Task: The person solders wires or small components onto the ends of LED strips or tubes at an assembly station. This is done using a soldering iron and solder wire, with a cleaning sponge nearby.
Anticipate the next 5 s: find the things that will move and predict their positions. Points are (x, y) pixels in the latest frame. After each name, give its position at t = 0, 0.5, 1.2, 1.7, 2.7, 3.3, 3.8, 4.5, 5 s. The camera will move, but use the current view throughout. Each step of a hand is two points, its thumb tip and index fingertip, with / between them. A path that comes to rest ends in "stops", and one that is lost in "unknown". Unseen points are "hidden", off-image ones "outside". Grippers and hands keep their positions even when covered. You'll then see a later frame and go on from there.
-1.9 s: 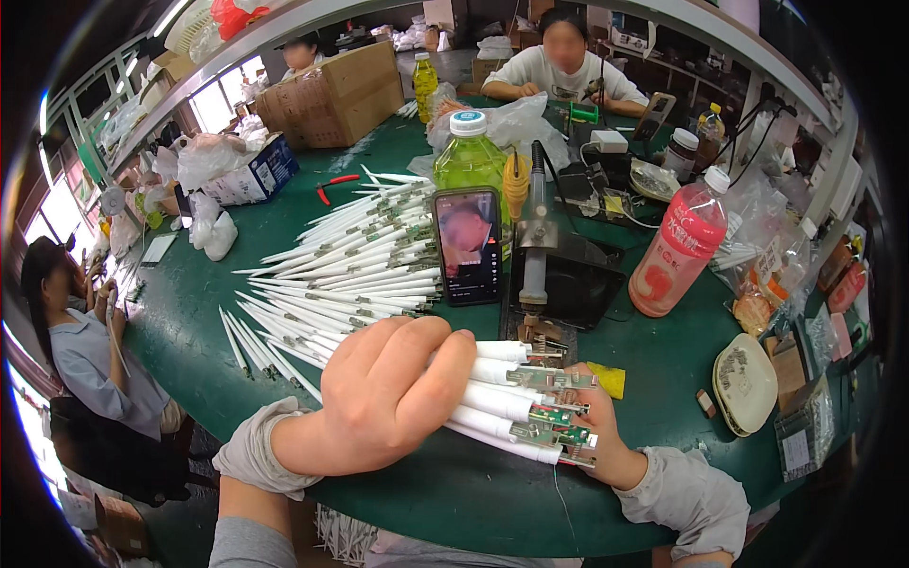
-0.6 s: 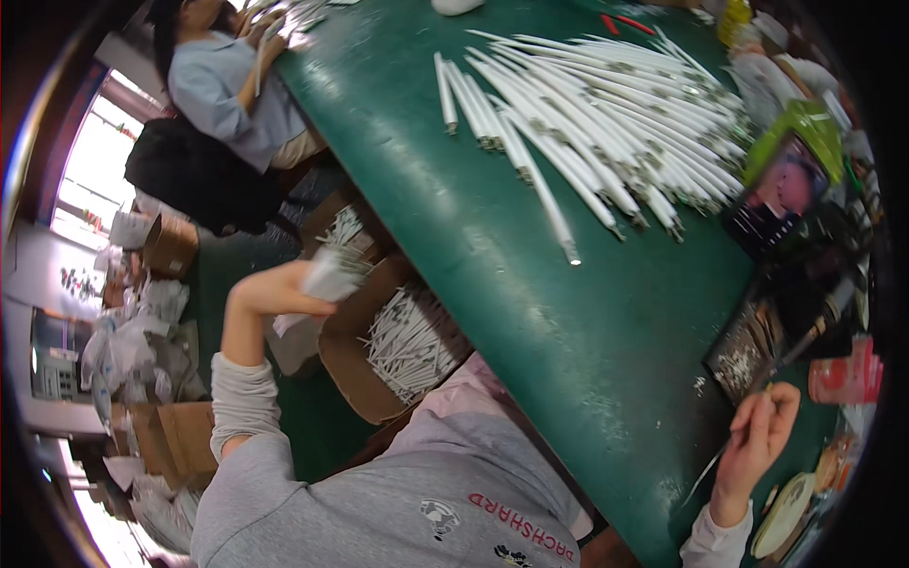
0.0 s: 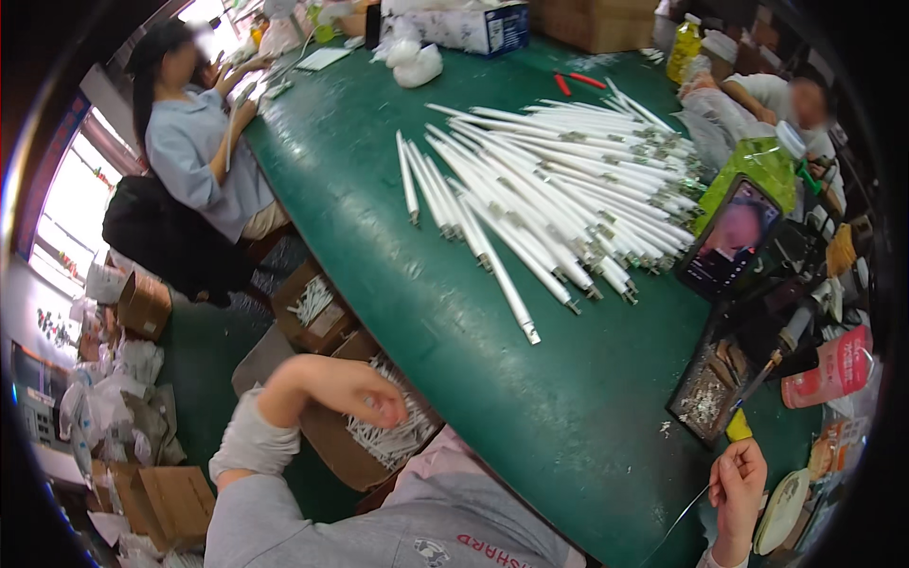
yellow cleaning sponge: (739, 425) (739, 425) (729, 431) (706, 432) (721, 418) (735, 425) stops
thin solder wire: (689, 508) (711, 521) (701, 534) (701, 535) (698, 513) (708, 511) (709, 502) (651, 500) (663, 490)
white tube with circuit board tip: (406, 177) (406, 177) (406, 177) (406, 177) (406, 177) (406, 177) (406, 177) (569, 401) (605, 443)
left hand: (378, 426)/(396, 412) (394, 203)/(435, 190) (544, 323)/(571, 295) (561, 336)/(588, 320) (616, 400)/(636, 374) unknown
right hand: (727, 451)/(729, 458) (742, 454)/(754, 434) (726, 454)/(739, 444) (709, 462)/(729, 442) (725, 443)/(732, 442) (737, 444)/(740, 447) (743, 459)/(748, 447) (668, 475)/(677, 456) (683, 465)/(690, 449)

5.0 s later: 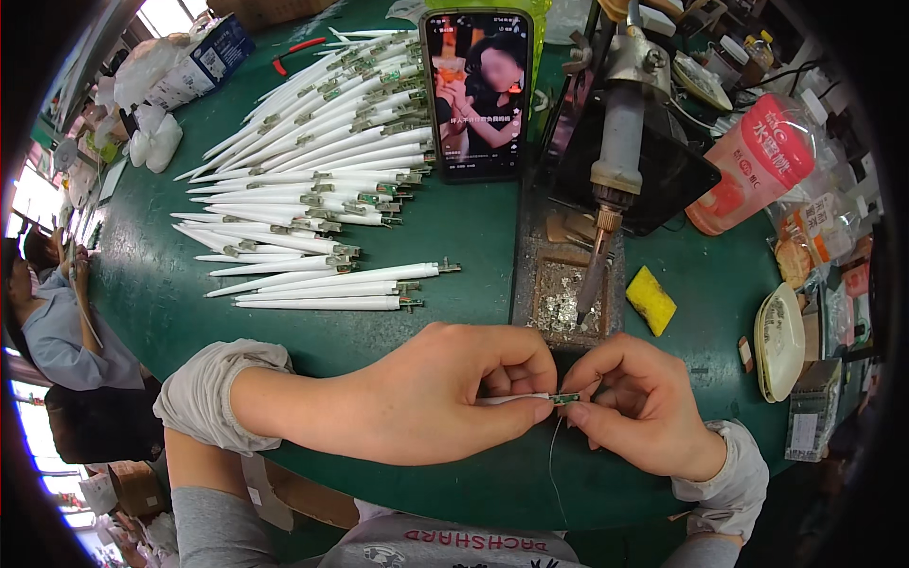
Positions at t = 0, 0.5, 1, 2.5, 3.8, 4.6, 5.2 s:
thin solder wire: (552, 454) (553, 454) (574, 455) (580, 467) (569, 419) (564, 418) (580, 444)
white tube with circuit board tip: (486, 402) (489, 395) (492, 391) (491, 379) (492, 343) (490, 339) (490, 355)
left hand: (532, 417)/(536, 397) (534, 410)/(536, 394) (536, 403)/(533, 390) (529, 389)/(527, 375) (547, 346)/(546, 338) (551, 346)/(551, 337) (524, 376)/(525, 365)
right hand: (569, 411)/(571, 385) (567, 408)/(568, 384) (572, 399)/(576, 380) (574, 396)/(578, 380) (604, 346)/(617, 337) (600, 347)/(610, 333) (586, 363)/(597, 361)

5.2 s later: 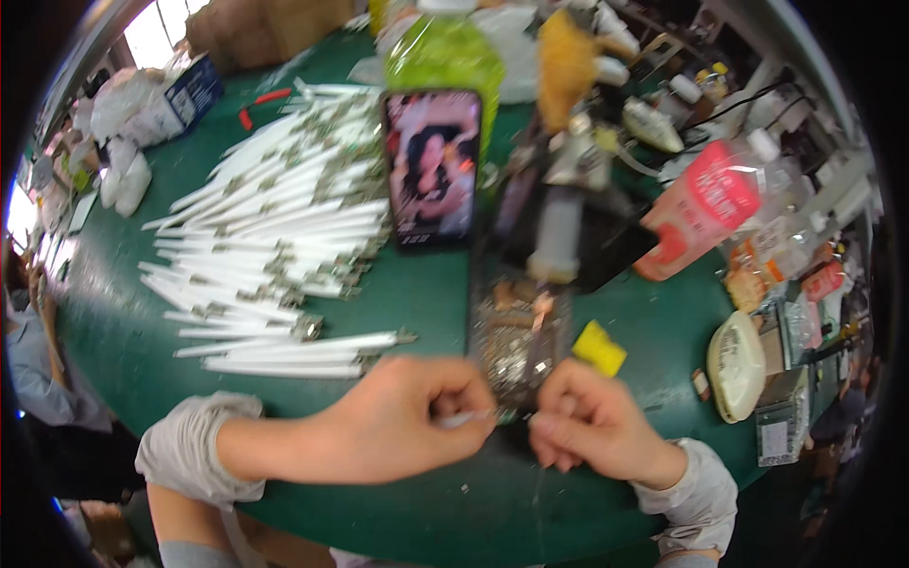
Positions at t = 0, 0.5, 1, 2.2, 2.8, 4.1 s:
thin solder wire: (538, 490) (524, 512) (535, 510) (538, 521) (526, 496) (523, 488)
white tube with circuit board tip: (447, 420) (447, 482) (431, 482) stops
white tube with circuit board tip: (287, 369) (287, 369) (287, 369) (252, 386) (452, 448) (452, 435)
left hand: (481, 434)/(481, 424) (479, 499)/(492, 481) (456, 479)/(447, 465) (364, 410)/(365, 402) (477, 460)/(490, 431) (495, 448)/(487, 437)
right hand: (537, 419)/(549, 415) (509, 474)/(509, 468) (505, 462)/(511, 459) (508, 471)/(518, 461) (527, 449)/(527, 434) (535, 432)/(536, 410)

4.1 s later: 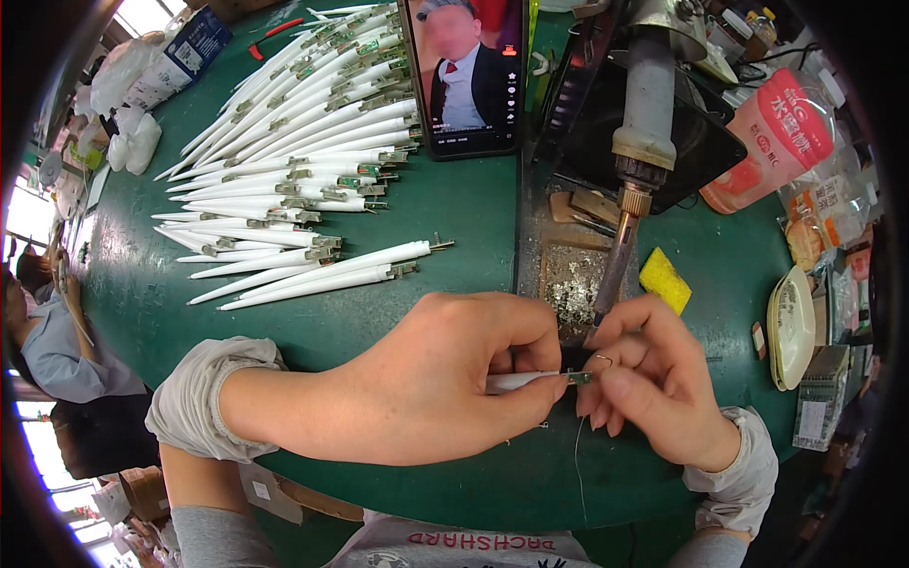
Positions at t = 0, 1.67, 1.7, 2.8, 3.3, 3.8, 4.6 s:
thin solder wire: (577, 447) (576, 434) stops
white tube with circuit board tip: (500, 382) (509, 350) (509, 350) (506, 345) (494, 349) (481, 345) (476, 337)
left hand: (548, 395)/(538, 381) (551, 358)/(548, 339) (551, 356)/(548, 340) (552, 346)/(552, 334) (556, 351)/(555, 342) (547, 352)/(544, 347) (547, 341)/(541, 335)
right hand: (597, 378)/(597, 350) (603, 357)/(616, 345) (604, 357)/(616, 345) (616, 350)/(626, 338) (620, 352)/(630, 339) (616, 359)/(625, 346) (626, 352)/(636, 340)

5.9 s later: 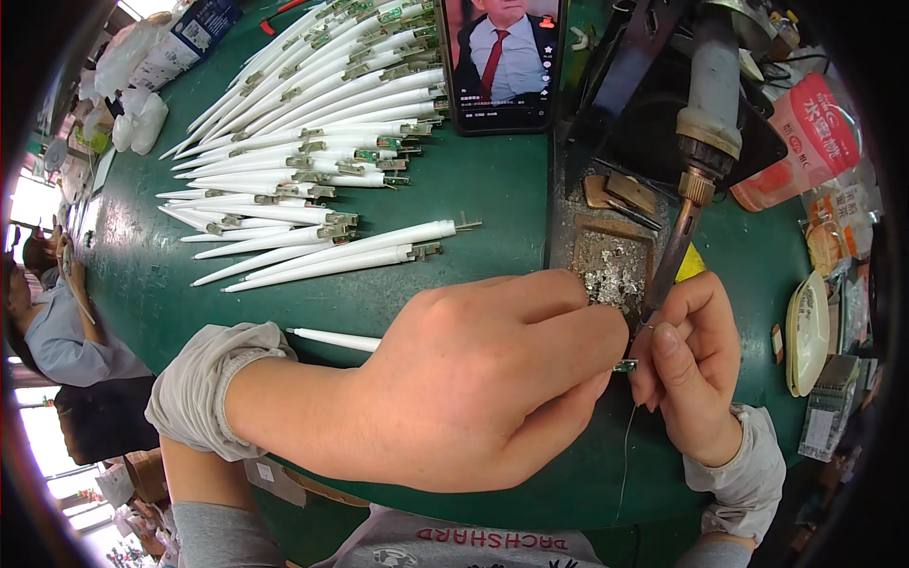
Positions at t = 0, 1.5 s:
thin solder wire: (628, 433) (611, 459)
white tube with circuit board tip: (469, 355) (518, 391)
left hand: (572, 373)/(584, 359) (558, 409)/(567, 390)
right hand: (661, 330)/(663, 323) (602, 407)/(614, 385)

